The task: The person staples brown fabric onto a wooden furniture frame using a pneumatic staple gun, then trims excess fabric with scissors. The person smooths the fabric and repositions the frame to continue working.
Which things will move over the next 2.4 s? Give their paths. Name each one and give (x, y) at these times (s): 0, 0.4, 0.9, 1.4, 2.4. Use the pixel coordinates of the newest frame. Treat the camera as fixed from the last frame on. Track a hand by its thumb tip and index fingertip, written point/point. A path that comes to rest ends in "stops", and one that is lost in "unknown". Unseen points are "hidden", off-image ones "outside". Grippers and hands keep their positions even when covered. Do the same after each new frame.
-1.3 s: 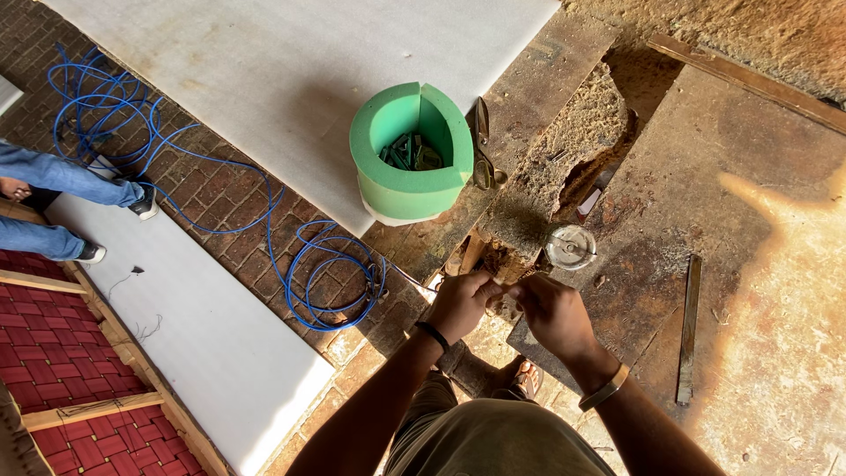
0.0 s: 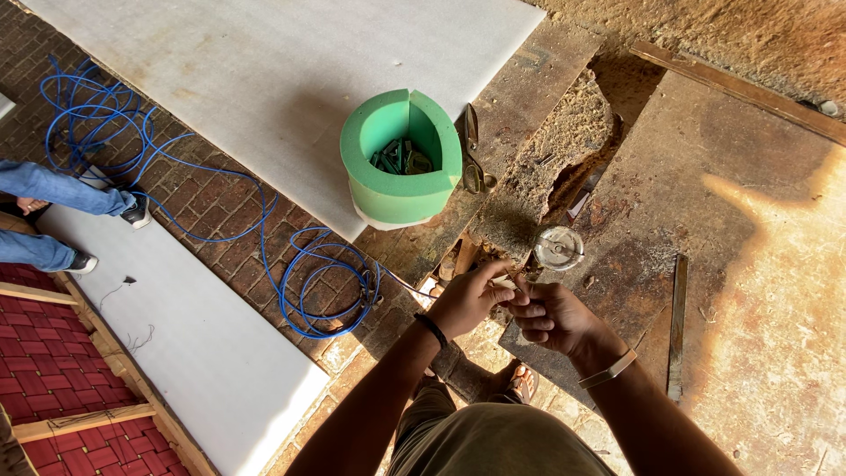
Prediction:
thin electrical wire: (509, 282) (506, 285) (494, 287) (491, 281) (525, 278)
left hand: (506, 294)/(512, 274) (504, 284)/(495, 286) (496, 286)/(485, 288) (488, 281)/(484, 283) (523, 291)/(525, 280)
right hand: (518, 282)/(525, 303) (512, 280)/(514, 304) (506, 286)/(502, 303) (499, 281)/(485, 300) (533, 291)/(518, 290)

